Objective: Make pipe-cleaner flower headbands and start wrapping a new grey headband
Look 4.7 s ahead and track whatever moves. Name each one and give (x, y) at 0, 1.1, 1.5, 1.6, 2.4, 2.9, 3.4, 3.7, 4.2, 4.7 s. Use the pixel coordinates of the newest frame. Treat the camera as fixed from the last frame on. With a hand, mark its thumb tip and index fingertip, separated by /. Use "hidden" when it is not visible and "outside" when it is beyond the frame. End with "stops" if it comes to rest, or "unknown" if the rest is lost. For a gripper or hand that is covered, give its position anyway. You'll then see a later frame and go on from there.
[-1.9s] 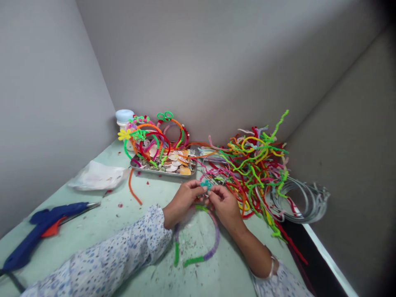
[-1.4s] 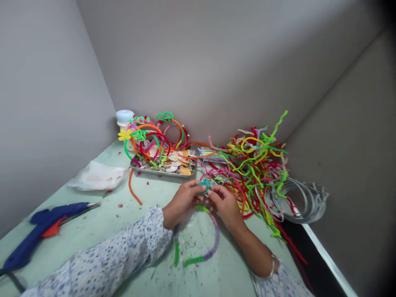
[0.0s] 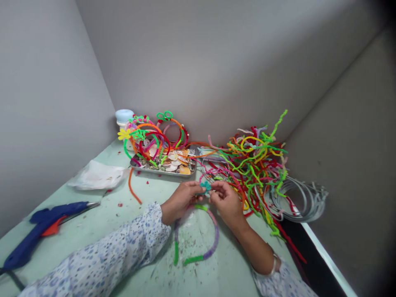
left hand: (208, 190)/(204, 191) (205, 189)/(204, 188) (208, 189)/(204, 188) (208, 189)/(204, 188) (207, 188)/(202, 188) (209, 190)/(208, 190) (210, 193)/(208, 194) (211, 191)/(207, 192) (212, 196)/(210, 199) (210, 194)/(207, 195)
right hand: (209, 191)/(212, 186) (211, 196)/(207, 192) (212, 193)/(211, 193) (210, 191)/(211, 194) (210, 189)/(209, 190) (211, 191)/(212, 195) (211, 187)/(210, 191) (213, 185)/(211, 189) (213, 188)/(210, 191) (210, 191)/(207, 193)

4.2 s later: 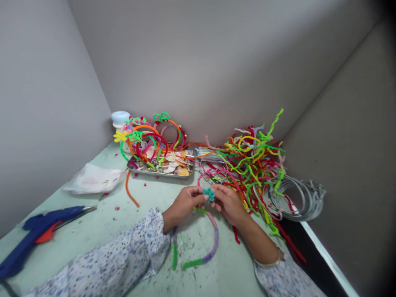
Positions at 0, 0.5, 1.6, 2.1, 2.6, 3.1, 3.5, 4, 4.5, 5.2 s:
teal pipe-cleaner flower: (209, 194) (208, 192) (205, 192) (205, 192) (204, 192) (204, 192) (205, 192) (202, 188) stops
left hand: (210, 197)/(208, 200) (209, 195)/(205, 197) (208, 193)/(207, 188) (208, 194)/(205, 197) (206, 195)/(203, 199) (208, 193)/(205, 198) (206, 191)/(203, 196) (204, 189)/(199, 194) stops
right hand: (211, 189)/(208, 192) (208, 192)/(206, 194) (209, 189)/(209, 187) (211, 187)/(212, 185) (208, 191)/(207, 192) (209, 189)/(207, 191) (211, 190)/(210, 187) (209, 197)/(202, 192) (209, 197)/(204, 195) (205, 194)/(204, 195)

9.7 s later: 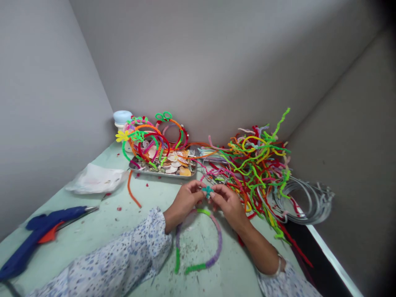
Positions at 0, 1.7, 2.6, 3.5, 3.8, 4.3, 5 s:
left hand: (209, 193)/(207, 189) (208, 190)/(208, 190) (210, 195)/(209, 192) (210, 193)/(209, 200) (212, 197)/(210, 194) (208, 194)/(207, 195) (207, 197)/(205, 195)

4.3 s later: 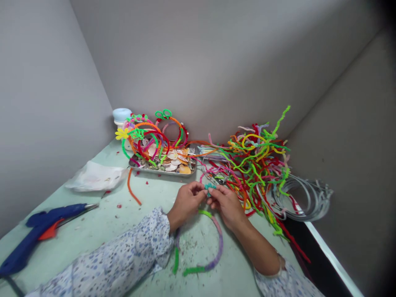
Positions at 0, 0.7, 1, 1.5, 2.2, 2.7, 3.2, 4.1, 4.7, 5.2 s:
right hand: (209, 189)/(209, 193) (208, 189)/(209, 196) (212, 186)/(209, 191) (209, 189)/(207, 193) (209, 188)/(207, 192) (210, 187)/(209, 191) (211, 187)/(209, 190) (215, 184)/(211, 186) (208, 194)/(207, 194) (213, 188)/(210, 187)

